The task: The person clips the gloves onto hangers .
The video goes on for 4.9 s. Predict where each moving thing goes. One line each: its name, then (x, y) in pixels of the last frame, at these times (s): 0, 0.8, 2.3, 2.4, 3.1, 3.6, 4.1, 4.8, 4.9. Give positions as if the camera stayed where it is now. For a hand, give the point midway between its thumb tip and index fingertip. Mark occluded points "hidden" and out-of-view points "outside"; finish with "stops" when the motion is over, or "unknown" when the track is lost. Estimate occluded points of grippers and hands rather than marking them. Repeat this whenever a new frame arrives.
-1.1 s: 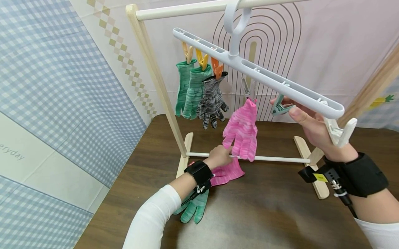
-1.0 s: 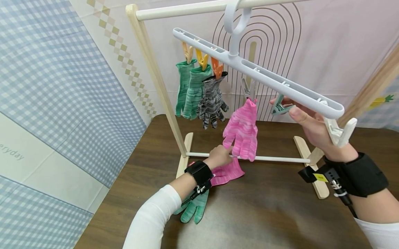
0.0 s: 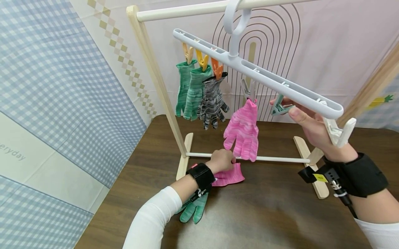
pink knit glove: (227, 176) (227, 177) (241, 191) (246, 192) (264, 186) (265, 174) (263, 163) (263, 159) (263, 158)
left hand: (234, 166) (234, 166) (253, 181) (255, 182) (265, 172) (267, 156) (260, 145) (257, 140) (256, 140)
right hand: (284, 101) (283, 102) (282, 106) (282, 106) (280, 106) (279, 106) (279, 105) (276, 108) (277, 108)

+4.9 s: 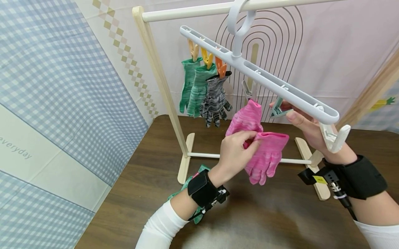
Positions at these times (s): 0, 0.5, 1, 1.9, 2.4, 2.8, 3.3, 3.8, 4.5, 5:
pink knit glove: (266, 156) (267, 151) (267, 150) (267, 145) (265, 145) (260, 145) (260, 146) (260, 144) (262, 143) (263, 142)
left hand: (260, 137) (260, 133) (260, 131) (260, 127) (257, 127) stops
right hand: (281, 104) (280, 105) (280, 103) (280, 105) (278, 107) (274, 108) (274, 108) (275, 108) (279, 107) (283, 111)

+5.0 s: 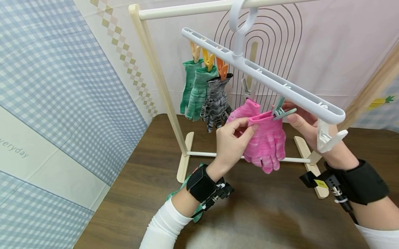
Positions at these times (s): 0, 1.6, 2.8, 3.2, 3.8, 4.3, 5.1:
pink knit glove: (266, 141) (265, 142) (266, 145) (266, 145) (263, 148) stops
left hand: (256, 125) (253, 125) (253, 128) (253, 128) (252, 130) (252, 131) (247, 134)

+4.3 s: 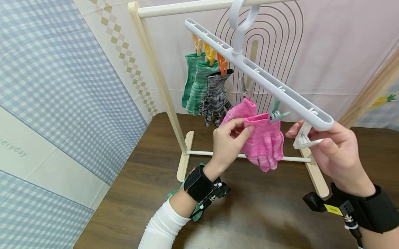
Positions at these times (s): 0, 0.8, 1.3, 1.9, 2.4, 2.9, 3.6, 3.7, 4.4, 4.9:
left hand: (253, 126) (248, 130) (237, 133) (224, 138) (218, 140) (212, 143) (209, 156) (209, 157) (208, 163) (209, 167)
right hand: (312, 128) (311, 129) (310, 131) (308, 131) (306, 132) (306, 134) (303, 134) stops

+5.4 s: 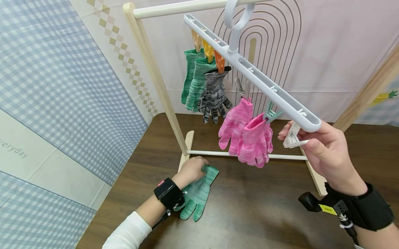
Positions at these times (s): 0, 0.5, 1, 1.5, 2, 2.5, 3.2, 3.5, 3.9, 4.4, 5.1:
green knit glove: (198, 191) (199, 191) (201, 193) (200, 195) (200, 195) (203, 193) (219, 187) (227, 184) (236, 184) (246, 181) (258, 177)
left hand: (208, 169) (206, 169) (206, 172) (207, 175) (205, 176) (208, 172) (220, 171) (225, 170) (231, 172) (237, 170) (248, 166)

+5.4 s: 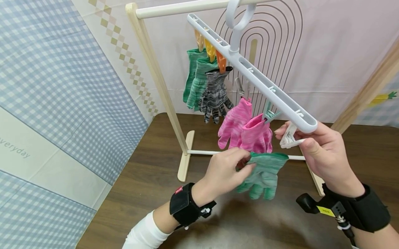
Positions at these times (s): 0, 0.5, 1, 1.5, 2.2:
green knit glove: (264, 174) (269, 171) (267, 169) (265, 168) (256, 171)

